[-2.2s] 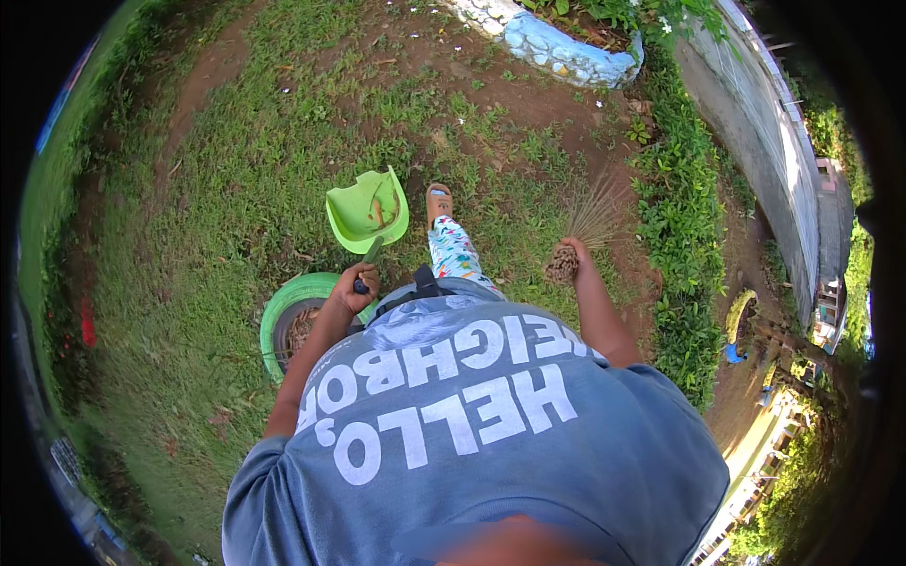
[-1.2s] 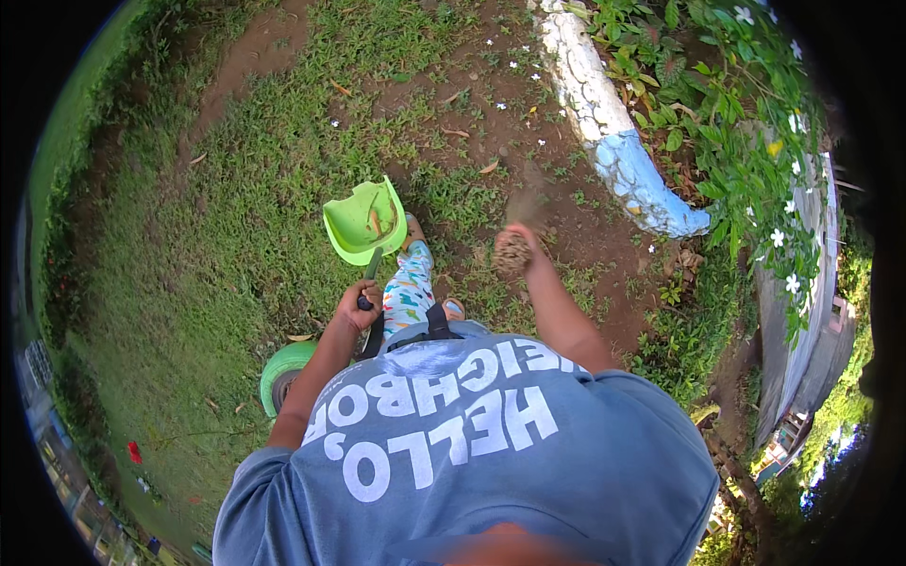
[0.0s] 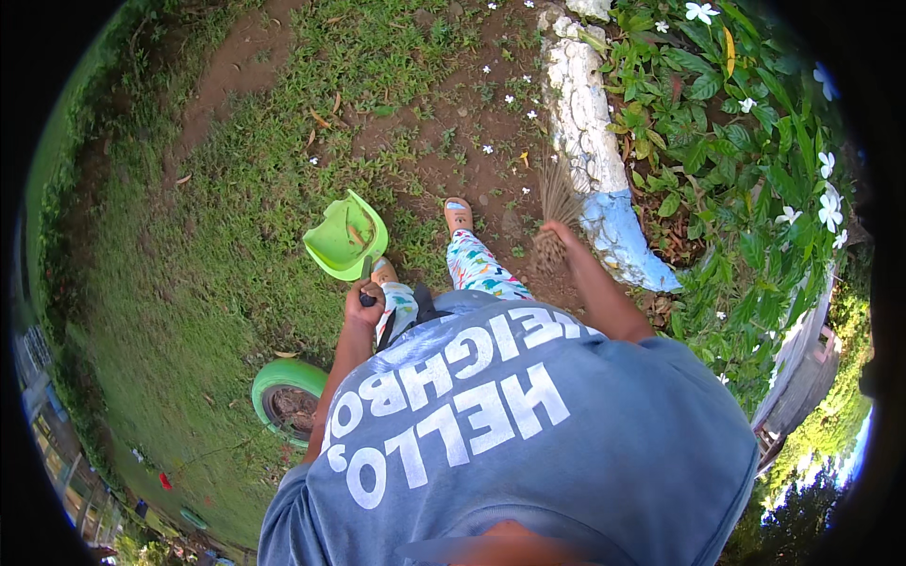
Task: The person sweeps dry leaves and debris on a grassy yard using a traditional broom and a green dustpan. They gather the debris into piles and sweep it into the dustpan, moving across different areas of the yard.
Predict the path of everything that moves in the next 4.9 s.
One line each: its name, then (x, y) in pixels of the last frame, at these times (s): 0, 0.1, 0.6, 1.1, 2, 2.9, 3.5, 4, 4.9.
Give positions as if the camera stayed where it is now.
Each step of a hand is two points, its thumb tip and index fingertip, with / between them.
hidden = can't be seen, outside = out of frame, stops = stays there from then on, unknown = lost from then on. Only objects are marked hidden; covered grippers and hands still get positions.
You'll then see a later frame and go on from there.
stick broom: (556, 209) (527, 195) (585, 251) (519, 114) (498, 108) (525, 152) (542, 158) (492, 35) (534, 33)
green dustpan: (347, 239) (351, 229) (367, 172) (362, 167) (360, 157) (337, 176) (336, 151) (362, 82) (363, 49)
left hand: (366, 278)/(362, 284) (368, 267)/(364, 275) (376, 222)/(373, 228) (377, 216)/(374, 220) (376, 207)/(373, 212) (356, 222)/(353, 227) (346, 191)/(344, 194) (370, 124)/(367, 127) (372, 92)/(369, 95)
right hand: (540, 225)/(535, 229) (520, 214)/(518, 223) (593, 244)/(586, 251) (560, 180)/(553, 175) (544, 172)/(541, 154) (524, 188)/(521, 190) (569, 193)/(560, 192) (537, 72)/(526, 72) (525, 54)/(522, 54)

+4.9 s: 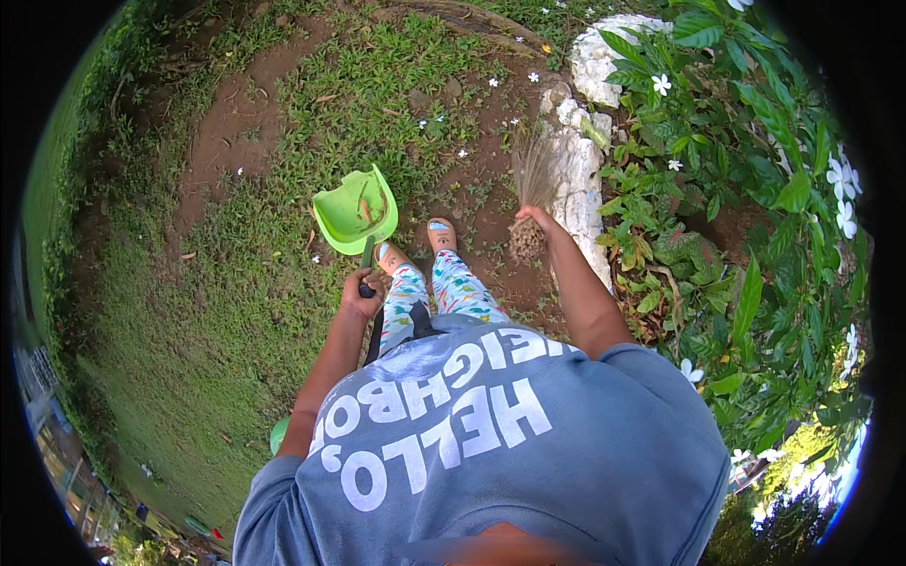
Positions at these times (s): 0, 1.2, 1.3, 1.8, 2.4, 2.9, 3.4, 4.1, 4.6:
stick broom: (531, 187) (433, 201) (453, 197) (403, 192) (397, 187) (376, 195) (349, 256) (317, 230) (583, 189)
green dustpan: (355, 212) (333, 239) (331, 241) (323, 258) (319, 272) (317, 283) (316, 304) (327, 291) (345, 201)
left hand: (369, 268)/(367, 273) (348, 285)/(346, 290) (346, 286)/(345, 290) (341, 298)/(340, 303) (339, 308)/(339, 312) (341, 324)/(342, 326) (345, 331)/(344, 335) (348, 314)/(348, 318) (357, 229)/(356, 231)
right hand: (517, 219)/(515, 212) (480, 245)/(479, 244) (516, 255)/(506, 245) (459, 235)/(458, 234) (448, 250)/(447, 209) (430, 246)/(425, 201) (371, 273)/(376, 276) (359, 241)/(362, 246) (575, 172)/(576, 179)

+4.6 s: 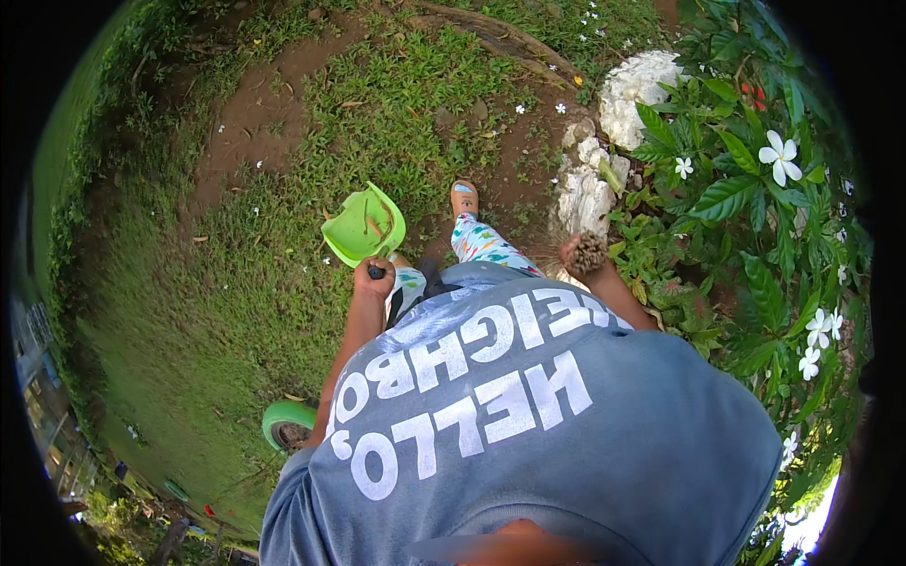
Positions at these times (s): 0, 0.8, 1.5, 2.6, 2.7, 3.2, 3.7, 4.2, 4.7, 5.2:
stick broom: (585, 249) (549, 110) (557, 96) (432, 79) (443, 77) (364, 121) (393, 113) (373, 34) (273, 61) (366, 16)
green dustpan: (364, 226) (386, 161) (384, 153) (356, 167) (353, 170) (337, 186) (317, 204) (313, 206) (310, 173) (281, 134)
left hand: (373, 254)/(371, 257) (396, 200)/(396, 203) (394, 196)/(392, 200) (375, 205)/(375, 208) (371, 206)/(371, 209) (352, 224)/(353, 228) (343, 235)/(344, 239) (338, 228)/(339, 231) (335, 192)/(338, 192) (306, 162)/(309, 161)
right hand: (581, 231)/(581, 239) (547, 134)/(546, 137) (604, 159)/(594, 150) (480, 109)/(473, 109) (518, 122)/(506, 111) (393, 137)/(397, 145) (401, 133)/(407, 136) (396, 56)/(397, 65) (340, 39)/(328, 48) (421, 10)/outside

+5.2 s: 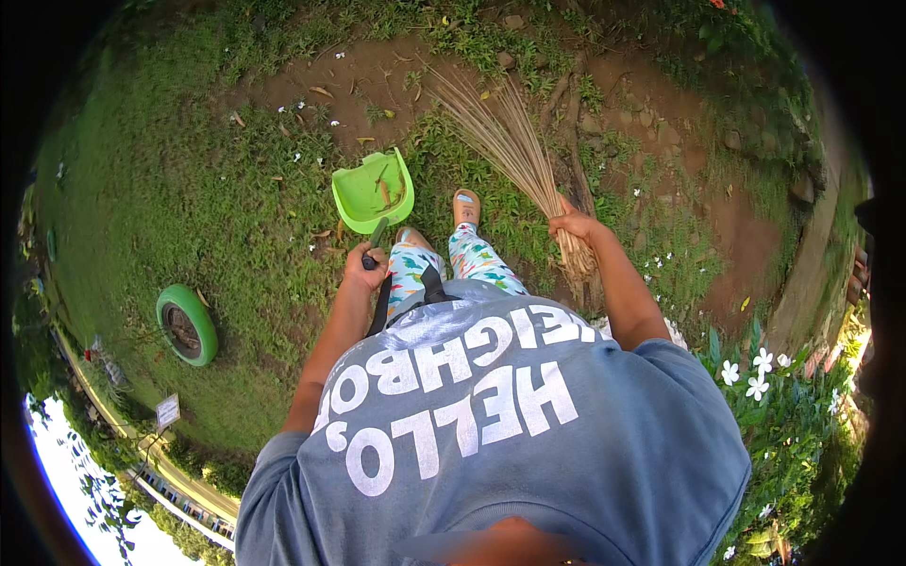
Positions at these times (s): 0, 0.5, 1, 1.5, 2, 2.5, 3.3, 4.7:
stick broom: (527, 170) (517, 194) (538, 131) (441, 103) (300, 84) outside outside outside
green dustpan: (372, 192) (363, 177) (340, 167) (315, 168) (311, 191) (316, 124) (322, 91) (320, 71)
left hand: (368, 242)/(372, 246) (365, 214)/(367, 217) (341, 204)/(345, 207) (330, 209)/(333, 213) (327, 213)/(327, 215) (329, 151)/(328, 153) (341, 109)/(342, 110) (335, 94)/(336, 97)
right hand: (555, 228)/(564, 195) (520, 227)/(521, 231) (524, 157)/(520, 163) (486, 147)/(477, 149) (353, 96)/(351, 94) (420, 1)/(416, 7) outside outside

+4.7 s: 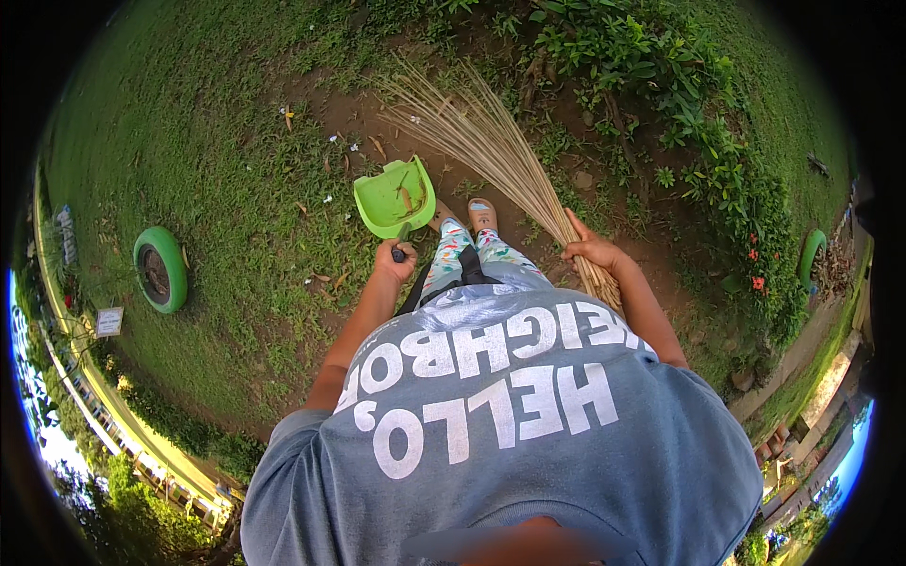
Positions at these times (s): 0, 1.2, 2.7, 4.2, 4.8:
stick broom: (510, 170) (447, 141) (328, 79) (300, 42) (269, 186)
green dustpan: (395, 198) (356, 211) (304, 207) (387, 141) (372, 141)
left hand: (398, 237)/(398, 241) (380, 245)/(381, 249) (342, 237)/(345, 240) (424, 149)/(436, 142) (292, 161)/(316, 141)
right hand: (568, 254)/(569, 211) (515, 207)/(511, 194) (370, 88)/(368, 92) (342, 26)/(347, 25) (337, 112)/(279, 130)

